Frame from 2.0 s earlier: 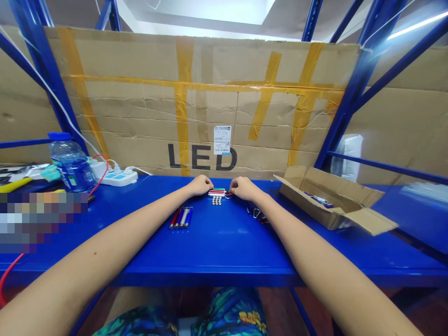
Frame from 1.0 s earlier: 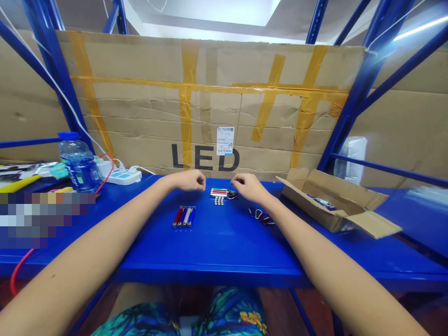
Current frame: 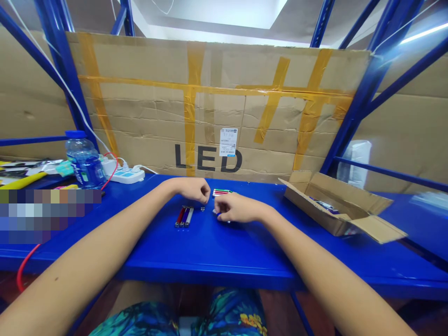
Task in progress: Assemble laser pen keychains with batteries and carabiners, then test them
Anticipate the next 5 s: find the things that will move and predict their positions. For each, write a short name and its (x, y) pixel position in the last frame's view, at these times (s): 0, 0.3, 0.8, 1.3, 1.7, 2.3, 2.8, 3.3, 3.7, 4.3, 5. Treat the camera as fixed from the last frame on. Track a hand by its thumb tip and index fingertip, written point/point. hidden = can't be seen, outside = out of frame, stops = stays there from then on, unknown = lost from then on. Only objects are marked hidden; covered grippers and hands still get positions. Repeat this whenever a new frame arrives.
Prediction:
blue laser pen: (218, 212) (237, 194) (236, 194) (235, 195) (235, 196) (233, 200) (232, 199) (233, 194) (233, 196) stops
silver button battery: hidden hidden hidden hidden (217, 209) (217, 208) (231, 194) hidden hidden hidden hidden
silver button battery: hidden hidden hidden hidden (221, 209) (221, 209) (221, 209) (221, 209) (221, 210) (229, 196) hidden
left hand: (204, 202)/(205, 204) (217, 200)/(218, 203) (220, 203)/(220, 209) (219, 202)/(218, 208) (212, 207)/(215, 210) (213, 208)/(214, 210) (231, 192)/(234, 194) (229, 194)/(230, 195) (220, 212)/(222, 212) (228, 198)/(227, 199) (227, 196)/(228, 197)
right hand: (223, 218)/(220, 215) (242, 200)/(234, 194) (239, 201)/(235, 197) (239, 203)/(235, 199) (240, 204)/(236, 200) (238, 207)/(235, 200) (234, 204)/(231, 203) (235, 200)/(232, 196) (236, 202)/(232, 199) (236, 206)/(232, 204) (235, 203)/(232, 199)

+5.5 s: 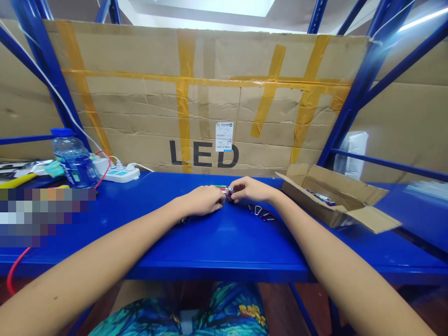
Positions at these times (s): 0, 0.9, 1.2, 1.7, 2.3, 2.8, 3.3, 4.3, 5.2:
blue laser pen: (230, 194) (225, 184) (212, 174) (211, 170) (219, 180) (223, 182) (218, 179) (220, 181) (222, 181)
small pen end cap: hidden hidden (199, 205) (209, 206) (227, 178) (227, 181) (225, 177) hidden hidden
left hand: (218, 205)/(220, 208) (223, 185)/(224, 181) (213, 168)/(215, 167) (214, 169)/(216, 167) (224, 183)/(225, 182) (222, 186)/(222, 188) (223, 178)/(223, 180) (223, 184)/(223, 185) (223, 183)/(223, 185)
right hand: (233, 199)/(230, 197) (223, 190)/(221, 191) (209, 194)/(210, 191) (211, 205)/(210, 208) (228, 176)/(229, 180) (226, 181)/(229, 185) (224, 174)/(230, 176) (219, 184)/(226, 178) (228, 182)/(226, 184)

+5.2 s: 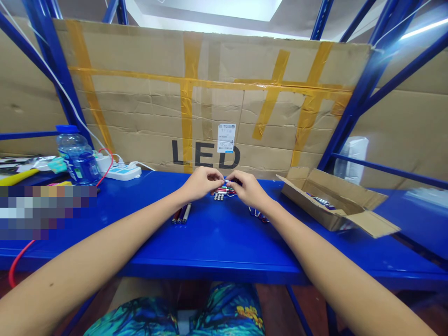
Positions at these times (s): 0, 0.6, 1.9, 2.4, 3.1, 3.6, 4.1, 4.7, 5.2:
blue carabiner: (251, 209) (251, 209) (251, 209) (251, 209) (251, 209) (251, 209) (246, 207) (234, 185) (231, 180)
left hand: (224, 183)/(224, 185) (224, 184)/(224, 186) (224, 183)/(226, 186) (225, 184)/(226, 187) (226, 185)/(227, 187) (215, 170)/(214, 171) (216, 170)/(214, 171) (223, 172)/(225, 173) (227, 180)/(231, 179)
right hand: (229, 183)/(227, 184) (230, 183)/(228, 185) (230, 184)/(229, 187) (230, 184)/(228, 189) (227, 183)/(233, 191) (243, 200)/(252, 202) (246, 211)/(247, 210) (232, 185)/(235, 185) (230, 180)/(231, 178)

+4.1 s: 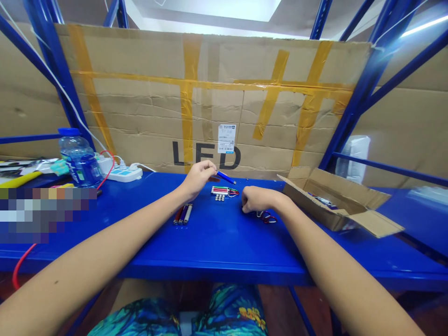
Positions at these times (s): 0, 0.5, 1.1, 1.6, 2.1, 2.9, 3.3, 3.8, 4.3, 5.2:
blue carabiner: (247, 207) (235, 185) (232, 180) (232, 180) (230, 181) (233, 176) (231, 177) (230, 178) (229, 178) (234, 181)
left hand: (217, 171)/(215, 172) (224, 172)/(226, 173) (228, 181)/(232, 179) (228, 178)/(227, 181) (226, 182)/(228, 182) (230, 184)/(231, 176) (228, 182)/(228, 182) (227, 181)/(227, 181) (224, 181)/(225, 181) (228, 184)/(229, 181)
right hand: (247, 211)/(248, 210) (233, 185)/(236, 185) (231, 181)/(232, 178) (230, 181)/(232, 185) (229, 182)/(237, 188) (233, 176)/(231, 183) (234, 176)/(232, 185) (232, 178)/(234, 188) (232, 179)/(229, 185) (231, 185)/(231, 190)

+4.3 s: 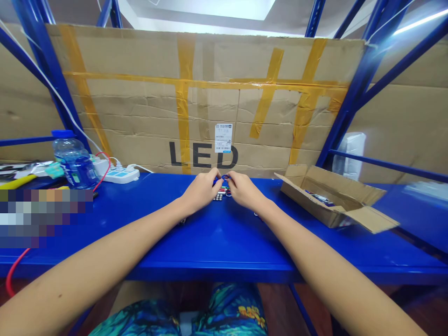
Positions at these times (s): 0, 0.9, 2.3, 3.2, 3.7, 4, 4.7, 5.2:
blue laser pen: (217, 180) (220, 180) (226, 184) stops
left hand: (221, 181)/(222, 181) (225, 184)/(226, 180) (200, 153)/(219, 166) (201, 154)/(220, 168) (203, 155)/(222, 169) stops
right hand: (229, 179)/(226, 185) (228, 185)/(228, 190) (227, 187)/(235, 190) (227, 187)/(233, 192) stops

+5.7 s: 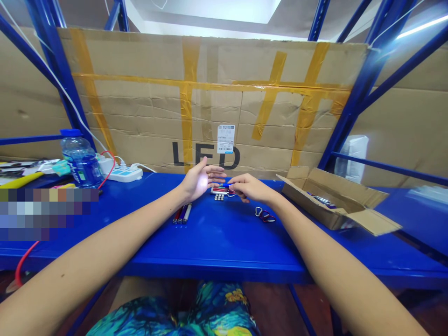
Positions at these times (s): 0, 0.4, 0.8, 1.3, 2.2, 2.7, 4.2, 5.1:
left hand: (206, 156)/(225, 169) (207, 156)/(225, 170) (207, 155)/(225, 169) (208, 156)/(224, 170) (208, 156)/(225, 170) (208, 156)/(225, 170) (219, 179)/(219, 175) (218, 182)/(217, 183)
right hand: (230, 188)/(232, 192) (229, 188)/(233, 193) (229, 188)/(235, 192) (229, 187)/(234, 192) (231, 185)/(234, 192) (231, 184)/(233, 192) (235, 180)/(232, 180) (232, 184)/(231, 183)

